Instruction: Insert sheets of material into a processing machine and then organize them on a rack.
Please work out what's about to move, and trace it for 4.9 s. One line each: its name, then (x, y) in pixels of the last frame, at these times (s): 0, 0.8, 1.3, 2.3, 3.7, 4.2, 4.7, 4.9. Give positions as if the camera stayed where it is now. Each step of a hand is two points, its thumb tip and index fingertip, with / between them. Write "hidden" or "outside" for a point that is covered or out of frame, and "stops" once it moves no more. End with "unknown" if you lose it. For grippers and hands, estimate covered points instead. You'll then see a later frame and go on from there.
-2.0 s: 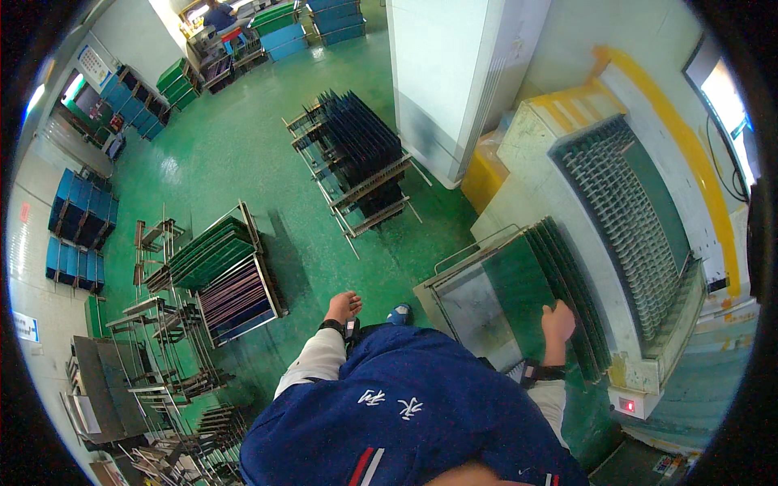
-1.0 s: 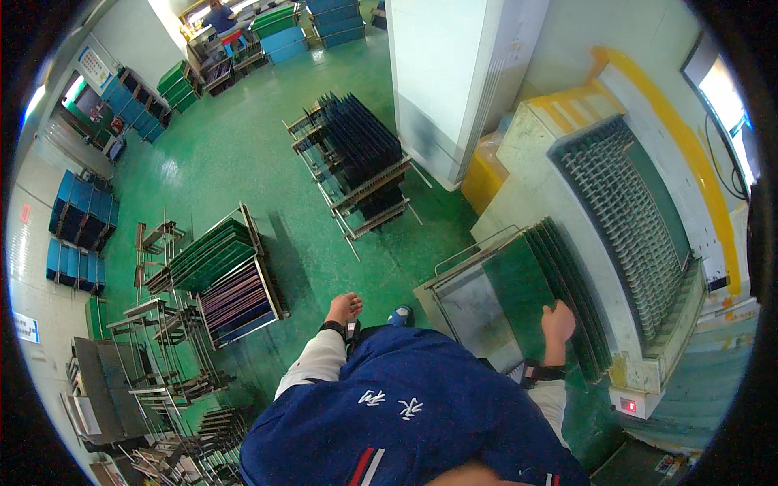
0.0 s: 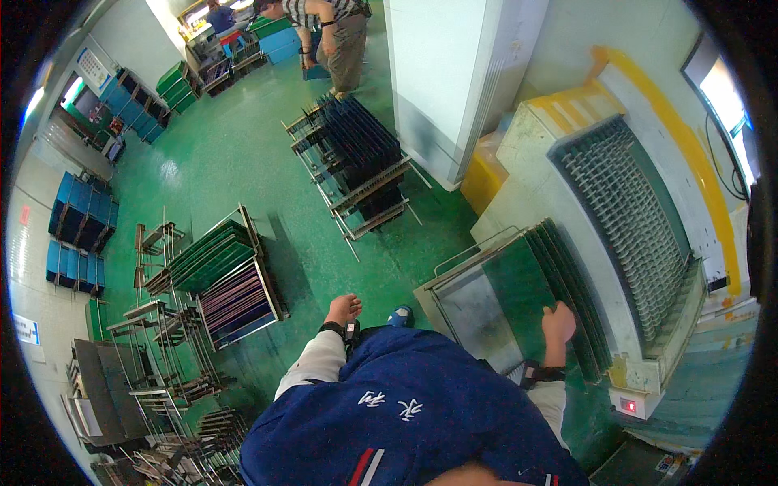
green circuit board panel: (523, 295) (523, 295) (537, 294) (643, 248) (645, 228) stops
right hand: (547, 311)/(558, 306) (549, 308)/(559, 307) (557, 308)/(565, 305) (637, 293)/(635, 292) (568, 304)/(572, 297) (558, 307)/(561, 304) stops

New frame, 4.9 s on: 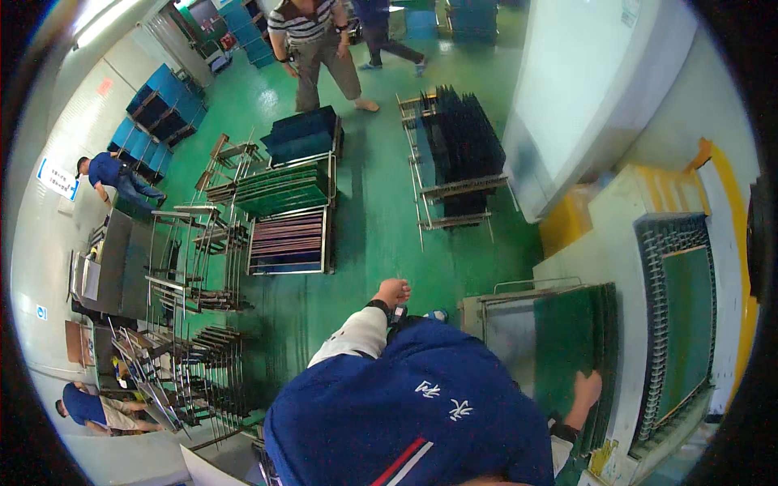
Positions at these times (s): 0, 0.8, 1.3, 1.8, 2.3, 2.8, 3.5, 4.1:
left hand: (404, 281)/(401, 284) (405, 282)/(400, 285) (404, 286)/(403, 289) (407, 283)/(404, 285) (407, 283)/(404, 286) (407, 284)/(407, 285) (408, 285)/(407, 286) (385, 290)/(386, 291)

